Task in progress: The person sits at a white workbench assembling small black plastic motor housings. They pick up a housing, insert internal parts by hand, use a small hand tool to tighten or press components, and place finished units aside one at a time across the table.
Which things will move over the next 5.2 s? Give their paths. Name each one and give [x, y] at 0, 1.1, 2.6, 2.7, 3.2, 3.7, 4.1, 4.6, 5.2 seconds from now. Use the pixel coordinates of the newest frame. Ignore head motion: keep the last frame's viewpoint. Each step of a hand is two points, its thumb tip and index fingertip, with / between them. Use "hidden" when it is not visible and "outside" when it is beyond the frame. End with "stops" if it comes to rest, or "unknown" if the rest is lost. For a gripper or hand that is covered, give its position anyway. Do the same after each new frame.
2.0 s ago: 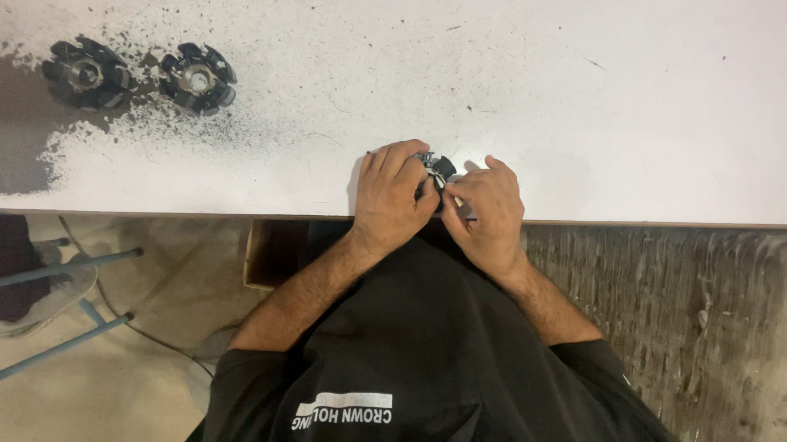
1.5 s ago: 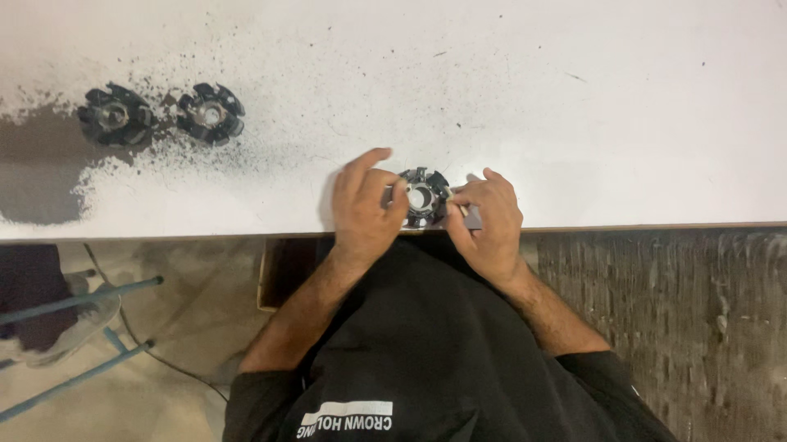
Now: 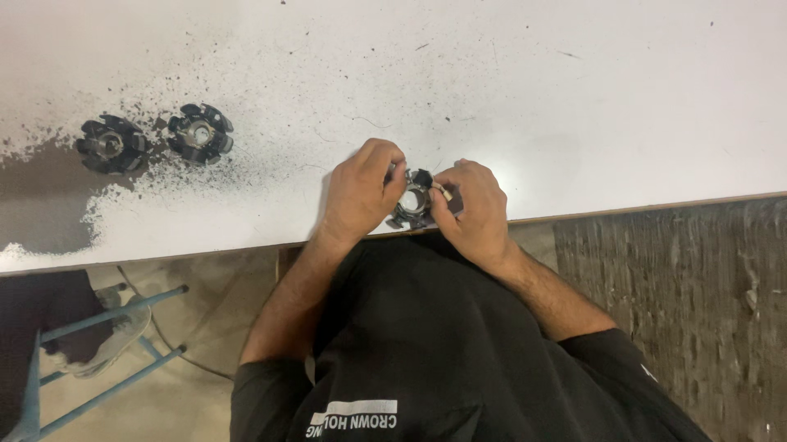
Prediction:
black stator core with metal hub: [413, 200] [418, 209] [452, 176] [486, 150] [541, 107] stops
black stator core with metal hub: [199, 134] [199, 134] [199, 134] [199, 134] [280, 150] [387, 191] stops
small blade with taped handle: [443, 192] [440, 218] [465, 181] [502, 157] [493, 158] [493, 161] [493, 162] [422, 182] [410, 191]
left hand: [402, 167]/[396, 160] [399, 199]/[398, 189] [356, 187]/[348, 179] [291, 161]/[260, 142] [282, 173]/[183, 126] [410, 223]/[382, 136] [401, 191]/[392, 176] [392, 185]/[387, 172] [388, 193]/[385, 188]
right hand: [434, 191]/[438, 181] [429, 215]/[433, 207] [456, 178]/[458, 171] [493, 161]/[500, 152] [493, 163]/[503, 152] [490, 165]/[498, 155] [491, 166]/[500, 155] [417, 185]/[421, 173] [407, 195]/[407, 185]

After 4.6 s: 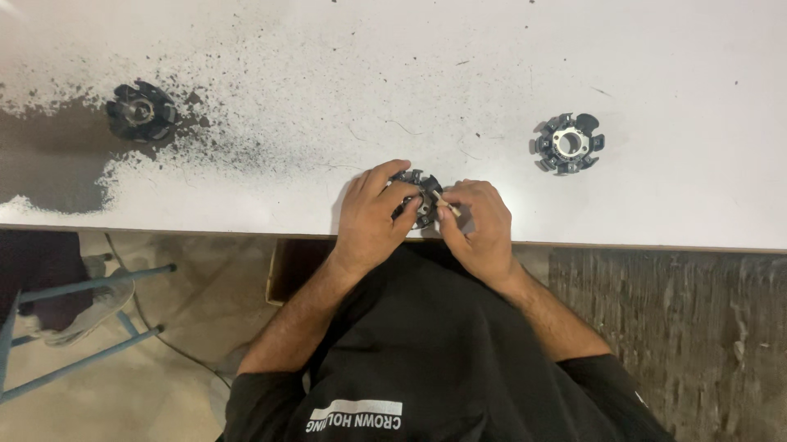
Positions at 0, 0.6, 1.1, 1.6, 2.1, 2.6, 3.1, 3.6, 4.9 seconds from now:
black stator core with metal hub: [413, 199] [409, 203] [411, 200] [405, 200] [401, 204] [412, 207] [414, 208] [420, 214] [422, 213]
small blade with taped handle: [446, 204] [434, 210] [436, 209] [429, 212] [447, 195] [442, 198] [444, 197] [446, 217] [437, 217]
left hand: [416, 202]/[413, 189] [409, 209]/[408, 203] [412, 201]/[406, 197] [405, 199]/[400, 198] [378, 181]/[363, 171] [403, 195]/[399, 183] [401, 198]/[401, 187] [407, 200]/[406, 189] [403, 201]/[401, 195]
right hand: [441, 206]/[448, 195] [429, 214]/[432, 205] [431, 211]/[438, 202] [425, 211]/[424, 202] [444, 200]/[451, 195] [439, 196]/[442, 189] [438, 198]/[443, 190] [436, 213]/[440, 205] [428, 216]/[431, 207]

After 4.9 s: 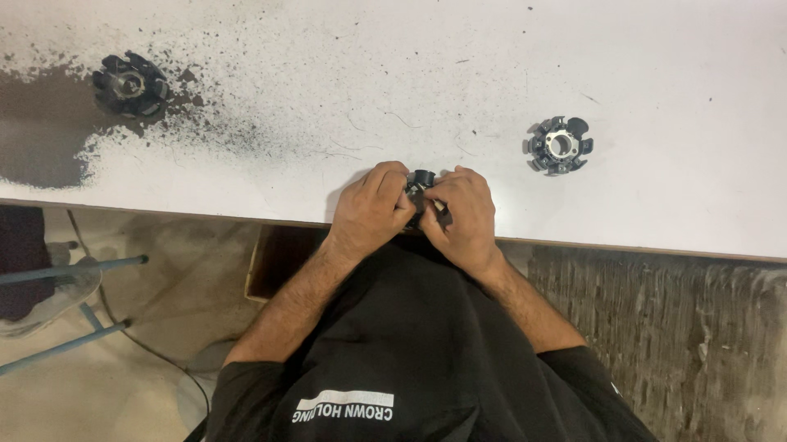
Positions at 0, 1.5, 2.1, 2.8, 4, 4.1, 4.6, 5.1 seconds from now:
black stator core with metal hub: [419, 200] [463, 164] [508, 138] stops
black stator core with metal hub: [130, 86] [130, 86] [140, 86] [408, 182] [429, 188] stops
small blade with taped handle: [435, 204] [455, 166] [444, 192] [465, 181] [464, 192] [460, 193] [452, 197] [454, 197]
left hand: [401, 187]/[400, 180] [369, 171]/[367, 166] [122, 60]/[66, 39] [422, 213]/[413, 141] [432, 189]/[435, 170] [429, 189]/[428, 171] [426, 185]/[423, 175] [431, 184]/[424, 181]
right hand: [426, 203]/[430, 193] [460, 184]/[460, 179] [442, 198]/[443, 193] [464, 190]/[467, 187] [455, 195]/[471, 180] [453, 195]/[466, 182] [445, 195]/[452, 187] [447, 192]/[453, 185]

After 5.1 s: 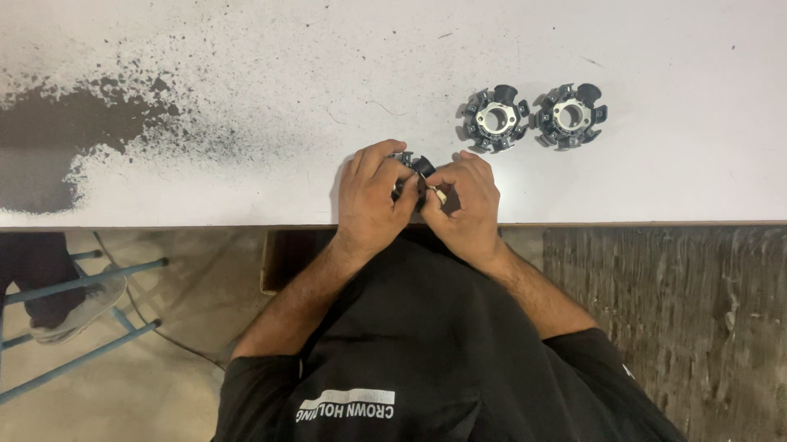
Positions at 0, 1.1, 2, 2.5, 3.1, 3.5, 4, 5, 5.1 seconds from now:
black stator core with metal hub: [407, 180] [410, 179] [402, 185] [403, 191] [404, 196] [408, 197] stops
small blade with taped handle: [438, 193] [440, 190] [421, 201] [436, 194] [441, 190] [440, 197] [429, 203] [423, 203] [453, 197]
left hand: [413, 180]/[405, 178] [416, 179]/[408, 175] [404, 184]/[397, 180] [404, 184]/[395, 170] [392, 184]/[390, 175] [398, 185]/[398, 173] [396, 186]/[392, 179] [390, 188]/[387, 183] [369, 171]/[361, 163]
right hand: [431, 187]/[435, 181] [430, 187]/[439, 180] [424, 194]/[427, 188] [434, 185]/[441, 180] [431, 186]/[438, 178] [431, 192]/[436, 185] [422, 198]/[426, 192] [424, 200]/[430, 194] [451, 193]/[460, 187]

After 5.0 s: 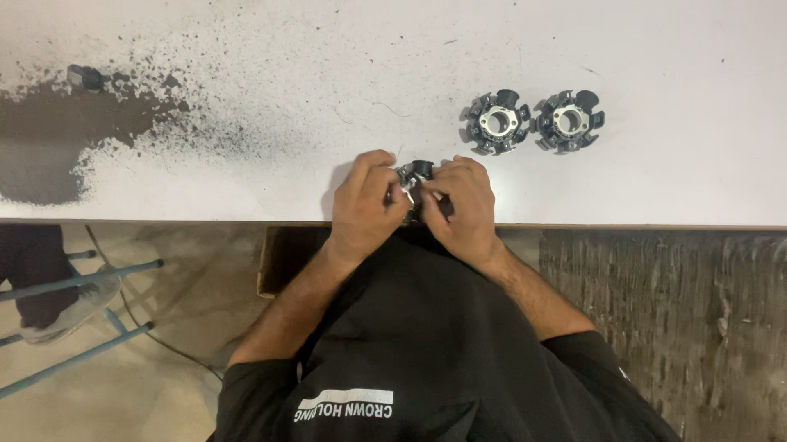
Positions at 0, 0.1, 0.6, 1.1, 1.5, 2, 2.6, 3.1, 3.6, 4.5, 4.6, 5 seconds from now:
black stator core with metal hub: [414, 192] [417, 191] [421, 188] [489, 114] [493, 118] [581, 102] [638, 117] [489, 143] [666, 83] hidden hidden hidden
small blade with taped handle: [432, 190] [459, 185] [502, 186] stops
left hand: [396, 183]/[393, 178] [376, 165]/[369, 157] [412, 248]/[393, 134] [370, 218]/[332, 132] [364, 217]/[340, 148] [350, 218]/[331, 163] [363, 211]/[347, 159] [361, 212]/[343, 164] [363, 200]/[349, 154] stops
right hand: [429, 194]/[436, 187] [456, 187]/[465, 181] [418, 228]/[427, 194] [458, 156]/[483, 127] [465, 153]/[490, 127] [537, 133]/[577, 106] [590, 139]/[632, 121] [465, 171]/[486, 149] [625, 100]/[681, 63] [754, 98]/[775, 97] [752, 99]/[771, 98] [750, 97]/[768, 96]

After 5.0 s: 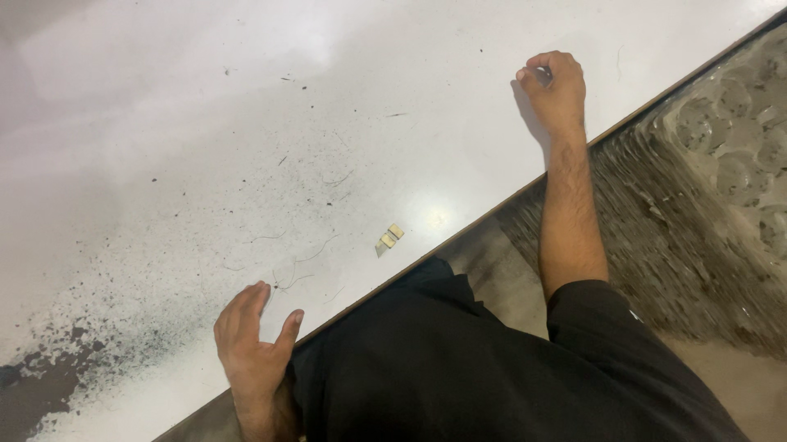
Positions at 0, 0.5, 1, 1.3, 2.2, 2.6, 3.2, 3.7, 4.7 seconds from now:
small blade with taped handle: [390, 239] [390, 239] [386, 238] [410, 186] [414, 169] [401, 159] [404, 158] [401, 158] [412, 165]
small black plastic bobbin: [6, 376] [6, 376] [6, 376] [6, 376] [6, 376] [6, 376] [6, 376] [6, 376] [254, 232]
small black plastic bobbin: hidden hidden hidden hidden outside outside outside [180, 273] hidden
left hand: [299, 315]/[265, 290] [303, 305]/[270, 283] [325, 243]/[314, 210] [371, 210]/[369, 172] [212, 273]/[195, 254] [280, 267]/[243, 237] outside [202, 264]/[176, 242] [305, 247]/[286, 219]
right hand: [515, 65]/[526, 58] [439, 146]/[444, 129] [393, 244]/[390, 233] [410, 190]/[413, 183] [404, 183]/[407, 173] [389, 168]/[392, 160] [390, 166]/[395, 157] [390, 168]/[392, 158] [401, 172]/[408, 161]

